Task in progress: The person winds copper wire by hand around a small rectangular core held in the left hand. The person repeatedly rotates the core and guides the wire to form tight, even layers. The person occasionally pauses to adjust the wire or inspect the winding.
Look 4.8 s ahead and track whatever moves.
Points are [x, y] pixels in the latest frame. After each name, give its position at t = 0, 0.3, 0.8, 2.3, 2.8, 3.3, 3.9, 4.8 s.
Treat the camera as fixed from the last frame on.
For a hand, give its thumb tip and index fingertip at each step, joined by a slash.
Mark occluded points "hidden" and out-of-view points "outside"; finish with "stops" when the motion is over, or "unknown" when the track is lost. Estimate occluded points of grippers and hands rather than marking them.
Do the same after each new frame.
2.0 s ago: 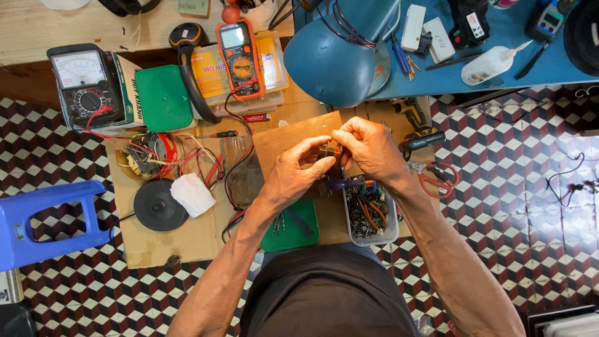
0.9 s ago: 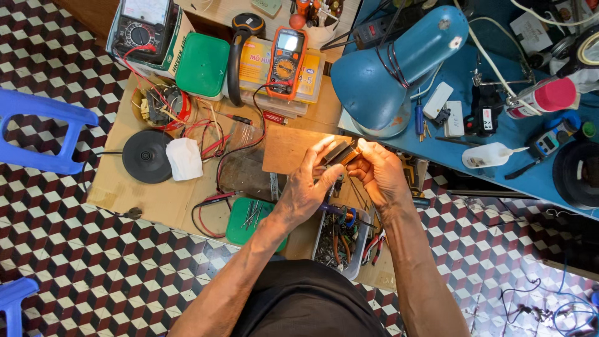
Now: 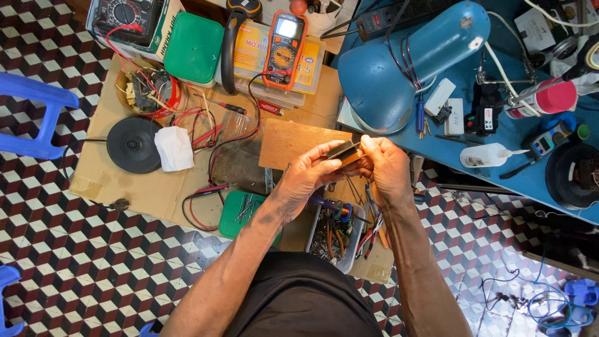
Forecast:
small rectangular core with copper winding: [345, 154] [343, 153] [343, 151] [340, 149] [340, 157] [332, 163] [335, 167] [320, 137]
left hand: [336, 161]/[346, 145] [341, 159]/[343, 145] [338, 158]/[343, 137] [339, 158]/[343, 136] [340, 161]/[342, 131] [322, 171]/[330, 152] [323, 176]/[331, 151] [313, 139]/[306, 132]
right hand: [368, 140]/[361, 147] [367, 138]/[362, 145] [368, 137]/[361, 144] [372, 134]/[367, 142] [366, 135]/[365, 140] [350, 147]/[345, 154] [349, 144]/[345, 153] [336, 161]/[330, 165]

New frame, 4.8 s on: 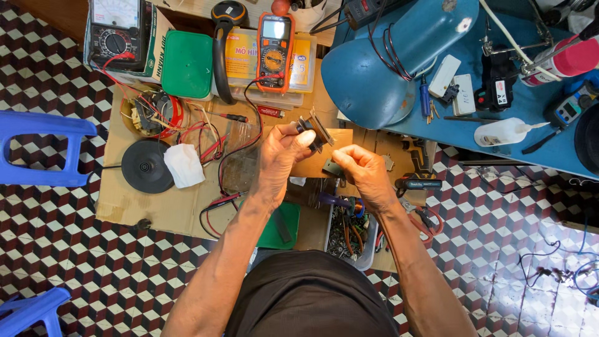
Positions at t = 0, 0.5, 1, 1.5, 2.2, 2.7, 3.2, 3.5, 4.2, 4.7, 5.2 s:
small rectangular core with copper winding: [314, 133] [315, 134] [317, 137] [323, 140] [330, 140] [331, 147] [336, 172] [338, 174] [341, 182] stops
thin copper wire: [329, 150] [330, 155] [335, 152] [336, 155] [344, 153] [346, 151] [349, 152] [348, 150] [347, 157] [347, 160] [347, 167]
left hand: [307, 136]/[301, 129] [307, 131]/[312, 124] [306, 134]/[312, 131] [310, 135]/[320, 134] [329, 147]/[319, 128] [331, 158]/[325, 134] [335, 183]/[333, 156] [338, 183]/[335, 155] [339, 192]/[343, 161] [339, 194]/[347, 162] [340, 197]/[348, 167]
right hand: [337, 154]/[332, 159] [338, 161]/[333, 158] [346, 156]/[341, 154] [344, 160]/[338, 156] [351, 154]/[347, 149] [354, 148]/[347, 151] [354, 139]/[350, 145] [358, 138]/[353, 140] [353, 142]/[348, 145] [352, 147]/[345, 151] [353, 156]/[346, 158]

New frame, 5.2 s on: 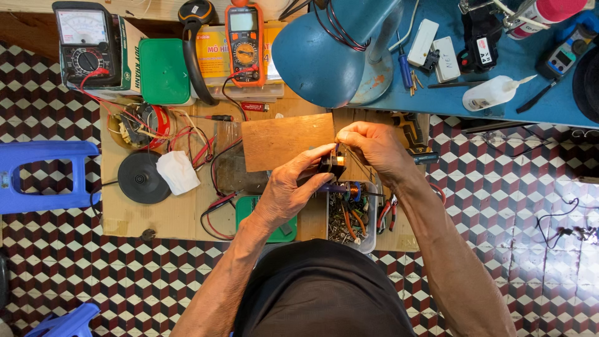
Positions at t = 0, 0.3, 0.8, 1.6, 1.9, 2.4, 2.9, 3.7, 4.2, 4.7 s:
small rectangular core with copper winding: [331, 164] [324, 154] [317, 136] [318, 137] [322, 136] [322, 132] [321, 132] [324, 156] stops
thin copper wire: [338, 147] [333, 143] [332, 150] [334, 149] [335, 149] [334, 148] [337, 144] [330, 138] stops
left hand: [329, 178]/[333, 146] [317, 156]/[317, 133] [299, 135]/[310, 131] [305, 136]/[315, 134] [308, 136]/[314, 130] [312, 136]/[307, 124] [320, 139]/[311, 123] [325, 163]/[325, 137] [324, 161]/[327, 135] [325, 151]/[325, 146]
right hand: [343, 134]/[337, 138] [339, 139]/[338, 147] [339, 151]/[332, 154] [339, 148]/[334, 152] [341, 149]/[336, 151] [340, 148]/[336, 151] [343, 142]/[343, 142] [330, 130]/[331, 130] [332, 125]/[332, 130] [329, 129]/[329, 133]

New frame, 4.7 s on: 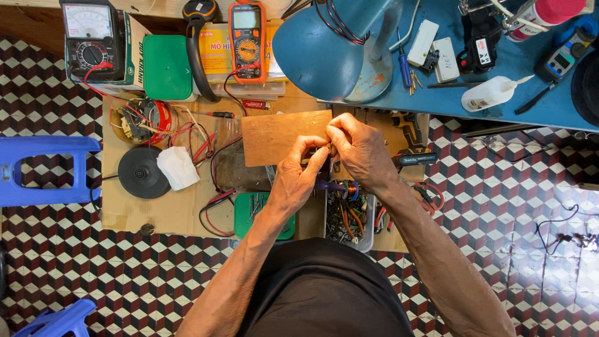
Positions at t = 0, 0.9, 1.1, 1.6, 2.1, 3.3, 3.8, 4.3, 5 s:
small rectangular core with copper winding: [323, 155] [321, 150] [327, 148] [316, 132] [316, 120] [317, 116] [320, 118] stops
thin copper wire: [330, 139] [324, 135] [322, 130] [339, 130] [332, 112] [331, 112] hidden hidden [314, 96]
left hand: [325, 151]/[325, 146] [320, 143]/[317, 134] [317, 142]/[316, 132] [297, 124]/[304, 116] [297, 114]/[295, 100] [301, 108]/[297, 96] [304, 111]/[300, 95] stops
right hand: [329, 129]/[329, 133] [327, 122]/[327, 128] [322, 117]/[325, 119] [349, 134]/[351, 117] [336, 122]/[330, 107] [336, 118]/[331, 105] [330, 119]/[331, 105] [333, 121]/[326, 107] [331, 117]/[331, 110]

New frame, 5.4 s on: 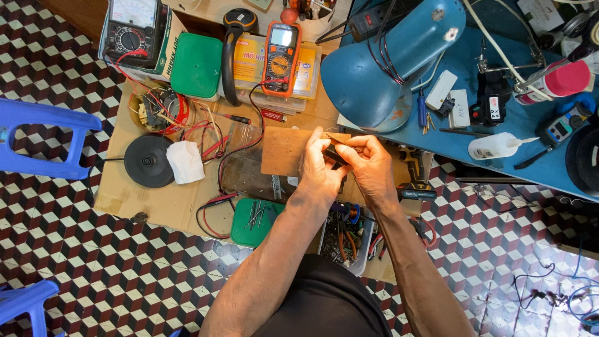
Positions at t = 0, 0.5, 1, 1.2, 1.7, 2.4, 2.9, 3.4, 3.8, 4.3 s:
small rectangular core with copper winding: [336, 150] [339, 146] [337, 147] [336, 146] [336, 141] [341, 158] [347, 173] [346, 176] [340, 180] [342, 182]
left hand: [326, 142]/[317, 126] [326, 138]/[321, 123] [330, 141]/[321, 124] [329, 140]/[318, 124] [316, 139]/[328, 125] [327, 148]/[327, 117] [340, 159]/[349, 137] [337, 162]/[345, 131] [329, 170]/[341, 131] [325, 183]/[343, 145]
right hand: [342, 148]/[345, 142] [351, 144]/[348, 134] [344, 145]/[348, 137] [340, 144]/[347, 138] [369, 152]/[360, 145] [376, 163]/[367, 158] [360, 176]/[355, 169] [358, 180]/[354, 174] [351, 188]/[354, 164] [349, 198]/[365, 166]

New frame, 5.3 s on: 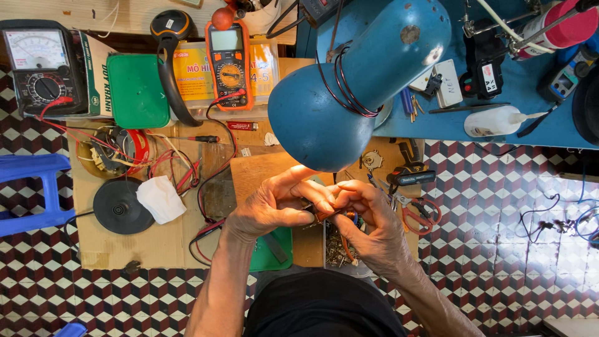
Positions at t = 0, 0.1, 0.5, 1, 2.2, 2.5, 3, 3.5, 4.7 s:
small rectangular core with copper winding: [323, 212] [323, 212] [326, 199] [316, 209] [306, 215] [309, 213] [314, 203] [304, 168] [303, 157]
left hand: [307, 226]/[325, 165] [310, 224]/[326, 164] [324, 207]/[333, 156] [317, 217]/[324, 180] [300, 233]/[306, 200] [299, 236]/[308, 198] [303, 237]/[313, 195] [283, 164]/[300, 154] [285, 147]/[298, 148]
right hand: [338, 221]/[341, 185] [336, 220]/[340, 185] [337, 209]/[345, 171] [334, 200]/[319, 166] [323, 191]/[323, 196] [328, 191]/[322, 192] [334, 175]/[325, 177] [324, 178]/[319, 180] [326, 181]/[322, 184]

